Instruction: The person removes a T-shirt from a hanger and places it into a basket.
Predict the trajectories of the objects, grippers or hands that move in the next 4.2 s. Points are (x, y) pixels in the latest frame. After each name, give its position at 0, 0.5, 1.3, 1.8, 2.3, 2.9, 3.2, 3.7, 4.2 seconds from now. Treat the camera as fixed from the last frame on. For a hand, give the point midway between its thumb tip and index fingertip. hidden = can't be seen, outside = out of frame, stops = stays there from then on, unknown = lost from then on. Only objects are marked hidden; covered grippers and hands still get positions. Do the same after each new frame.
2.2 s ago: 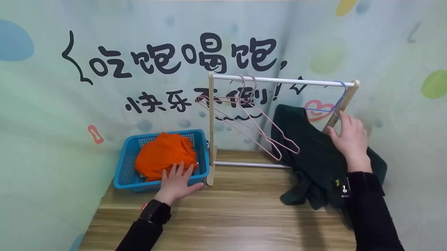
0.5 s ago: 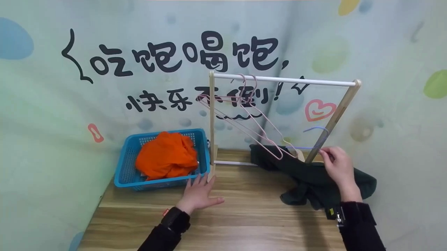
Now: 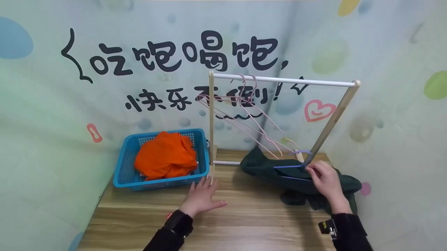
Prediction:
dark green T-shirt: (299, 180) (288, 177) (279, 185) (273, 184) (273, 185) (270, 189) stops
blue wire hanger: (302, 170) (285, 179) (279, 171) (281, 168) (284, 168) (265, 175) (262, 174) (251, 176) (240, 175)
left hand: (222, 185) (228, 185) (232, 176) (223, 173) (217, 173) (223, 177) (219, 176) (207, 178) (196, 177)
right hand: (306, 164) (286, 172) (278, 166) (283, 162) (289, 162) (270, 163) (272, 166) (286, 170) (291, 173)

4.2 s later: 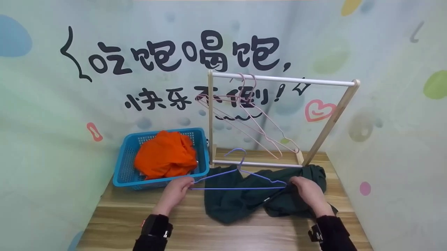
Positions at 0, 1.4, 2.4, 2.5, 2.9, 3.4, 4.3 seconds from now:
blue wire hanger: (238, 178) (259, 172) (322, 127) (321, 126) (312, 112) (302, 120) (298, 120)
left hand: (193, 179) (205, 174) (209, 183) (211, 184) (224, 186) (231, 195) (229, 205)
right hand: (291, 177) (296, 171) (348, 148) (347, 145) (340, 131) (332, 136) (334, 153)

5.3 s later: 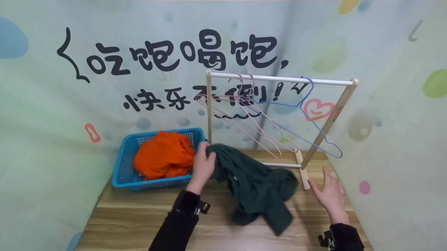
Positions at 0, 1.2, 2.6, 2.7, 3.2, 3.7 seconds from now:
dark green T-shirt: (253, 185) (173, 134) (180, 157) (179, 157) (178, 150) (171, 154)
left hand: (212, 144) (149, 89) (194, 169) (192, 168) (159, 136) (160, 146)
right hand: (316, 168) (298, 170) (265, 173) (263, 172) (269, 169) (268, 170)

